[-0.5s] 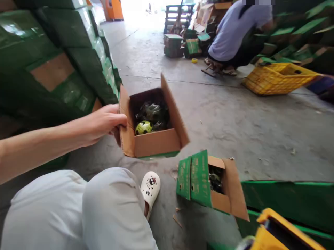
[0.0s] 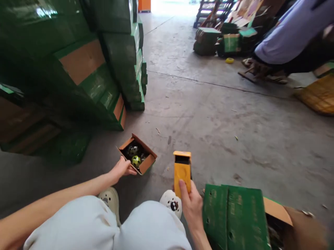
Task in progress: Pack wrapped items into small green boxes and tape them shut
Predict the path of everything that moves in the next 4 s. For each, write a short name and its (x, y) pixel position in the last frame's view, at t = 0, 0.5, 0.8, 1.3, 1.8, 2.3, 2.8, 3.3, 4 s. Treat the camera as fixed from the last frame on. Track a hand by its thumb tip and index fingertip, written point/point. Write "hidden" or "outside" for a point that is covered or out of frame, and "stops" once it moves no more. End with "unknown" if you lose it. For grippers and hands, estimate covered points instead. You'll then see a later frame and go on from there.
yellow tape dispenser: (182, 172) (159, 159) (158, 156) (158, 157) (159, 157) (146, 147) (144, 150) (143, 146) (141, 148)
small green box: (137, 156) (135, 154) (134, 163) (135, 163) (134, 166) (133, 164) stops
left hand: (133, 163)/(132, 160) (121, 151)/(119, 153) (124, 166)/(118, 168) (127, 155)/(122, 153) (126, 157)/(122, 153) (125, 159)/(123, 155) (136, 176)/(132, 156) (135, 163)/(132, 151) (136, 177)/(134, 155)
right hand: (182, 182)/(181, 187) (153, 163)/(158, 167) (151, 165)/(158, 165) (148, 164)/(157, 164) (148, 165)/(157, 165) (146, 159)/(149, 155) (144, 159)/(146, 155) (143, 157)/(145, 156) (141, 158)/(143, 157)

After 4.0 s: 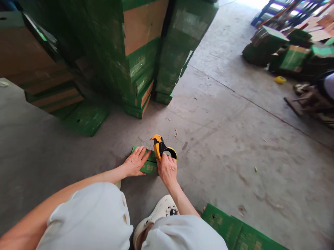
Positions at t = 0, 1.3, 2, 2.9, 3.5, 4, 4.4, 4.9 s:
yellow tape dispenser: (161, 149) (154, 157) (151, 156) (150, 158) (147, 157) (154, 162) stops
left hand: (146, 174)/(150, 152) (147, 173)/(150, 158) (146, 171)/(149, 160) (139, 149)/(140, 150) (135, 145)/(133, 147) (114, 142)/(112, 144) (129, 149)/(128, 151) (130, 153)/(127, 144)
right hand: (158, 158)/(160, 159) (156, 167)/(160, 166) (152, 157)/(157, 163) (150, 158)/(156, 164) (147, 156)/(157, 162) (152, 161)/(161, 166) stops

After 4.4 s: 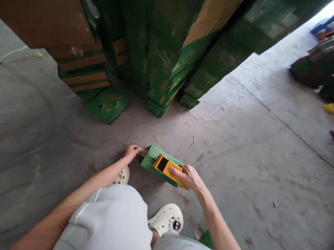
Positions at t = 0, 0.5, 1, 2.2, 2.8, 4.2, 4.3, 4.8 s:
yellow tape dispenser: (170, 171) (170, 170) (170, 170) (177, 175) (183, 185) (182, 199) (193, 211) (171, 185)
small green box: (160, 167) (160, 167) (160, 166) (161, 167) (162, 168) (148, 164) stops
left hand: (142, 148)/(140, 149) (142, 151)/(141, 142) (151, 167)/(151, 147) (151, 175)/(162, 154) (157, 177)/(167, 158) (150, 179)/(164, 163) stops
right hand: (169, 168)/(179, 177) (169, 168)/(179, 177) (169, 167)/(179, 176) (173, 171)/(182, 179) (180, 181)/(193, 193) (180, 195)/(187, 205) (192, 208)/(200, 220) (171, 181)/(174, 185)

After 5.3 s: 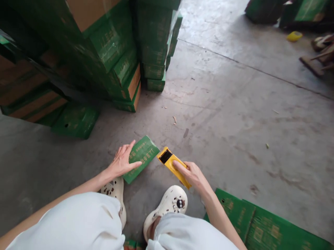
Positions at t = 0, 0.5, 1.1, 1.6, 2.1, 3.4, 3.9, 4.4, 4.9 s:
yellow tape dispenser: (173, 165) (153, 176) (169, 181) (161, 173) (158, 171) (144, 161) (138, 158) (146, 166) (130, 151)
small green box: (139, 158) (136, 157) (136, 157) (137, 160) (136, 156) (120, 147) (118, 144) (109, 141) (104, 132)
left hand: (138, 161)/(135, 141) (140, 164)/(142, 164) (122, 143)/(121, 145) (131, 148)/(130, 146) (137, 175)/(133, 147) (119, 153)/(112, 136) (120, 156)/(111, 135) (102, 144)/(102, 129) (106, 148)/(98, 127)
right hand: (174, 162)/(179, 174) (154, 176)/(165, 182) (170, 179)/(181, 188) (158, 171)/(168, 178) (154, 168)/(165, 176) (141, 157)/(149, 164) (133, 156)/(142, 164) (144, 163)/(153, 172) (127, 148)/(136, 155)

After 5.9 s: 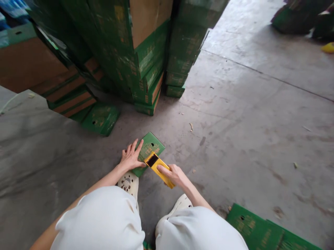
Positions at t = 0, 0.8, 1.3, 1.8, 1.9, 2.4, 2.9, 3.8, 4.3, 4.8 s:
yellow tape dispenser: (160, 169) (166, 174) (170, 179) (165, 170) (165, 172) (235, 197) outside (224, 210) (178, 170) (212, 188)
small green box: (147, 152) (144, 150) (140, 145) (106, 119) (97, 112) (88, 112) stops
small green box: (290, 240) (290, 240) (290, 240) (290, 240) (290, 240) (290, 240) outside (221, 210) (180, 168) (174, 175)
left hand: (144, 164)/(142, 140) (151, 161)/(146, 141) (144, 155)/(139, 132) unknown
right hand: (158, 166)/(165, 177) (162, 167)/(167, 178) (169, 171)/(174, 184) (165, 165)/(170, 176) (164, 166)/(169, 177) (244, 200)/(230, 208) outside unknown

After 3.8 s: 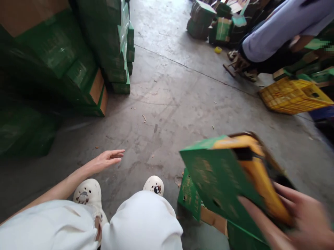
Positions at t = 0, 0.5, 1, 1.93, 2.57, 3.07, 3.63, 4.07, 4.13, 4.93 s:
yellow tape dispenser: (166, 171) (130, 156) (161, 159) hidden (152, 149) (137, 143) (138, 145) (140, 149) (140, 150) (144, 158)
small green box: (160, 172) (129, 154) (130, 161) (128, 162) (127, 161) (122, 163) (122, 163) (131, 161) (131, 161) (121, 173)
left hand: (122, 158)/(125, 151) (109, 153)/(109, 149) (117, 157)/(118, 147) (117, 151)/(116, 147) (116, 161)/(116, 150) (117, 161)/(116, 150) (107, 179)/(113, 153) (128, 175)/(130, 168) (128, 175)/(129, 170) (119, 184)/(119, 172)

